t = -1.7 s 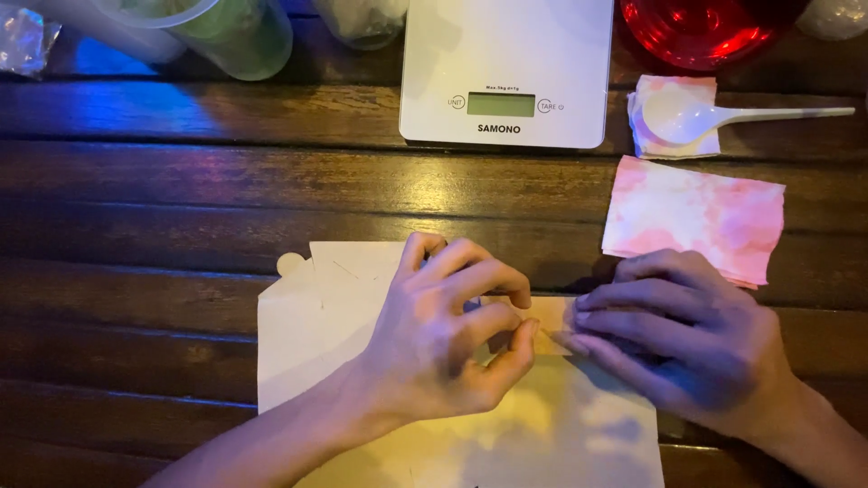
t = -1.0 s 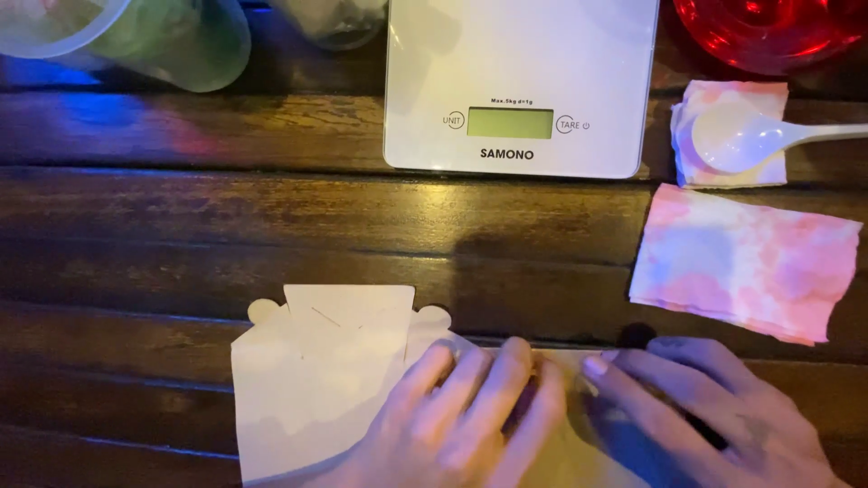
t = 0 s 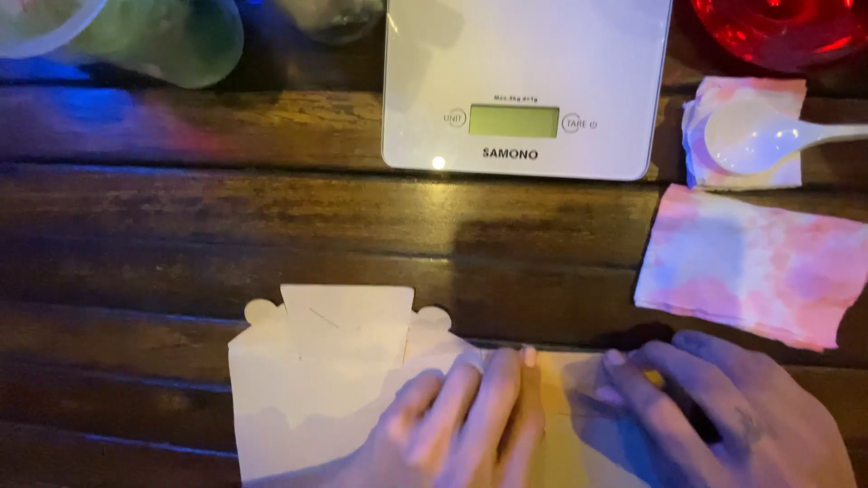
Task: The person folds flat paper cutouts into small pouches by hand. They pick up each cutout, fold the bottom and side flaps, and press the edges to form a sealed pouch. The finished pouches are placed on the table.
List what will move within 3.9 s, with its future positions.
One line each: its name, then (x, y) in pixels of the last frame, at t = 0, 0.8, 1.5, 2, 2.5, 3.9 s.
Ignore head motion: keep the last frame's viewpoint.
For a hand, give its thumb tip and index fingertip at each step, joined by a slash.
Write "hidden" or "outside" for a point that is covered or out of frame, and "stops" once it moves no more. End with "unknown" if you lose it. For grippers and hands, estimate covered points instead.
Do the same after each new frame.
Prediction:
flat die-cut paper cutout: (454, 434) (451, 430) (455, 447) (454, 443) (454, 421) (446, 406)
left hand: (522, 364)/(522, 358) (523, 371)/(511, 371) (536, 382)/(544, 366) (519, 371)/(510, 360) (499, 387)/(506, 355) (525, 351)/(501, 372)
right hand: (615, 416)/(618, 363) (623, 381)/(623, 356) (604, 407)/(585, 355) (630, 427)/(602, 366) (666, 437)/(616, 403) unknown

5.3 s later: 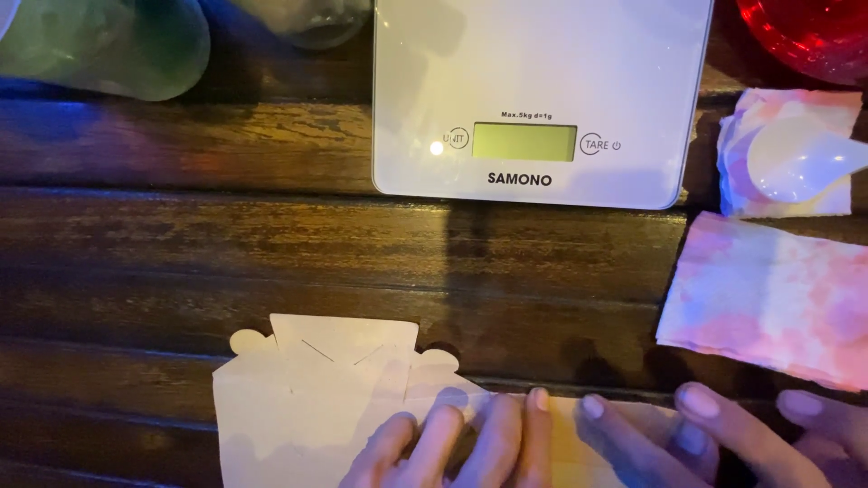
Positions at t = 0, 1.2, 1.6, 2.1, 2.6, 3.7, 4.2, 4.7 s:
left hand: (533, 411)/(544, 393) (514, 408)/(516, 398) (555, 441)/(563, 393) (532, 407)/(519, 406) (517, 418)/(523, 396) (517, 413)/(528, 399) (521, 419)/(529, 408) (564, 436)/(587, 410)
right hand: (711, 445)/(602, 413) (667, 427)/(722, 399) (647, 426)/(599, 403) (669, 444)/(677, 395) (698, 438)/(642, 403) (701, 469)/(648, 402) (645, 412)/(580, 403) (673, 423)/(653, 406)

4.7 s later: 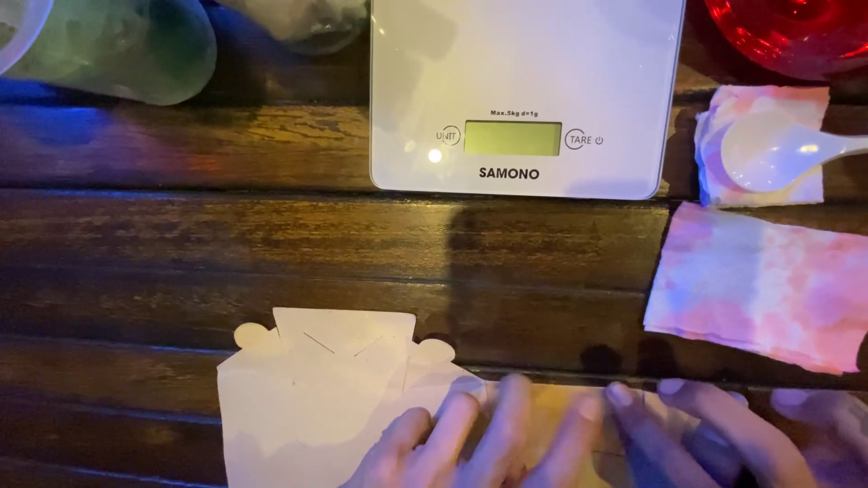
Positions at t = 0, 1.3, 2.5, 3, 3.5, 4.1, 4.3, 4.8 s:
flat die-cut paper cutout: (456, 451) (461, 451) (459, 459) (455, 455) (456, 459) (462, 477) outside outside
left hand: (553, 421)/(574, 394) (514, 415)/(554, 371) (508, 411)/(525, 385) (553, 433)/(577, 403) (548, 418)/(576, 400) (524, 433)/(509, 405) (531, 471)/(510, 415) (533, 455)/(490, 457)
right hand: (661, 412)/(641, 394) (685, 465)/(675, 401) (603, 382)/(610, 390) (631, 359)/(618, 384) (707, 434)/(593, 404) (683, 421)/(652, 397) (696, 446)/(672, 425) (751, 459)/(683, 428)

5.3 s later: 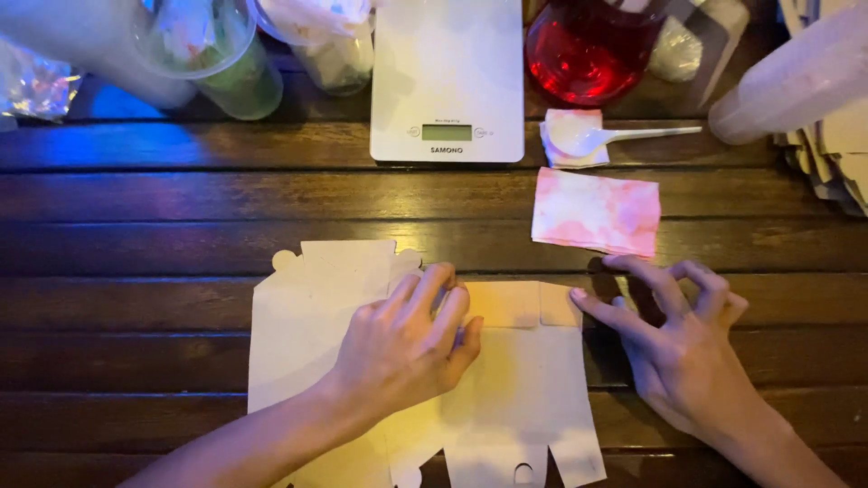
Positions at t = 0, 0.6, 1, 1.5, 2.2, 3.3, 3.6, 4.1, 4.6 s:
flat die-cut paper cutout: (420, 380) (492, 383) (492, 379) (498, 382) (478, 374) (473, 349) (471, 339) stops
left hand: (474, 311)/(451, 305) (536, 318)/(519, 313) (451, 314)/(432, 244) (464, 315)/(441, 248) (457, 310)/(446, 243) (422, 281)/(446, 249) (439, 291)/(448, 295) (442, 294)/(459, 290) (441, 291)/(453, 287)
right hand: (631, 319)/(578, 298) (572, 314)/(561, 285) (570, 335)/(565, 270) (564, 296)/(552, 267) (514, 282)/(496, 254) (502, 328)/(493, 302) (484, 321)/(490, 294) (492, 327)/(490, 296) (484, 336)/(484, 307)

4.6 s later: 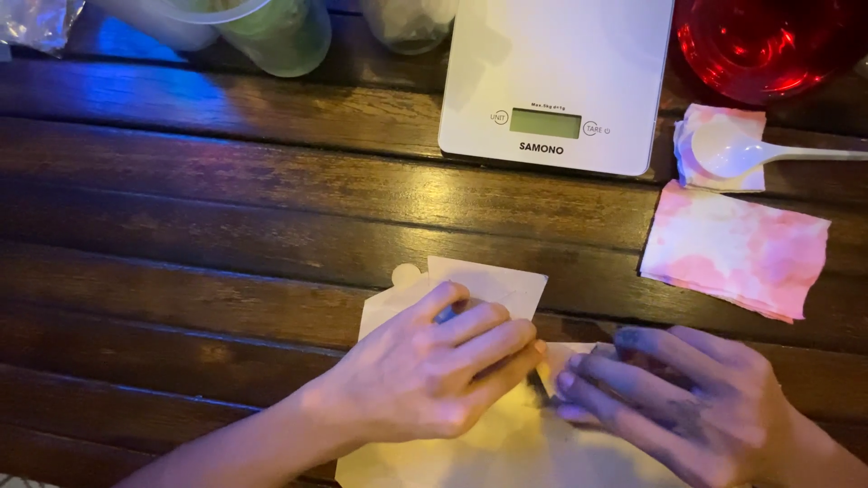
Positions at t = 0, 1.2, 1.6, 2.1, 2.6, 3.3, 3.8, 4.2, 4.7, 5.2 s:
left hand: (519, 360)/(532, 349) (512, 375)/(530, 357) (536, 355)/(511, 369) (520, 353)/(508, 361) (527, 365)/(512, 357) (519, 372)/(548, 348) (517, 368)/(525, 344) (512, 369)/(504, 357) (507, 376)/(508, 348) (498, 374)/(500, 347)
right hand: (559, 410)/(568, 377) (572, 370)/(589, 355) (583, 379)/(556, 349) (581, 387)/(581, 356) (566, 392)/(544, 353) (592, 383)/(594, 359) (578, 397)/(553, 348) (568, 406)/(559, 349) (567, 392)/(543, 345) (582, 436)/(574, 353)

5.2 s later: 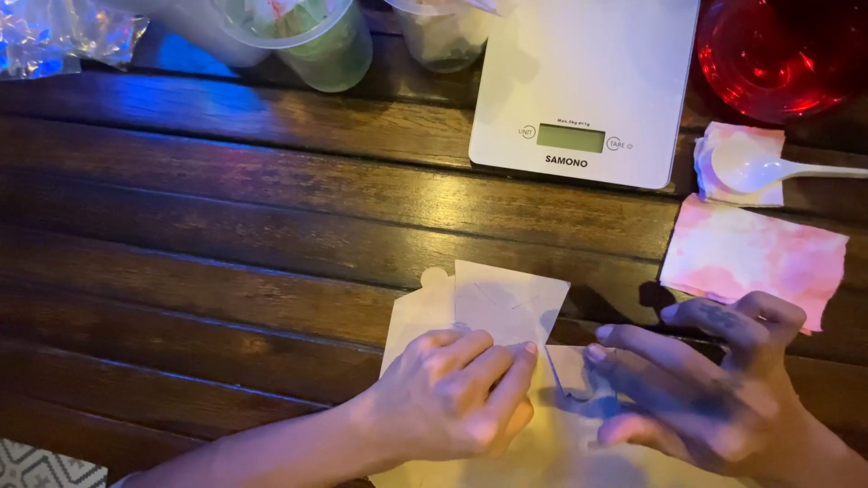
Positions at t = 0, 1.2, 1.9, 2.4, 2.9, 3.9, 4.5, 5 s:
flat die-cut paper cutout: (563, 426) (585, 461) (591, 469) (596, 464) (593, 443) (596, 441) (589, 436) (595, 440)
left hand: (522, 373)/(524, 348) (521, 385)/(552, 291) (556, 444)/(560, 439) (522, 383)/(539, 377) (535, 372)/(520, 362) (527, 374)/(536, 354) (469, 380)/(446, 406) (470, 373)/(482, 350)
right hand: (602, 434)/(595, 355) (601, 388)/(595, 354) (609, 378)/(611, 339) (610, 381)/(602, 351) (602, 415)/(561, 361) (625, 389)/(562, 362) (617, 391)/(561, 368) (605, 376)/(580, 357)

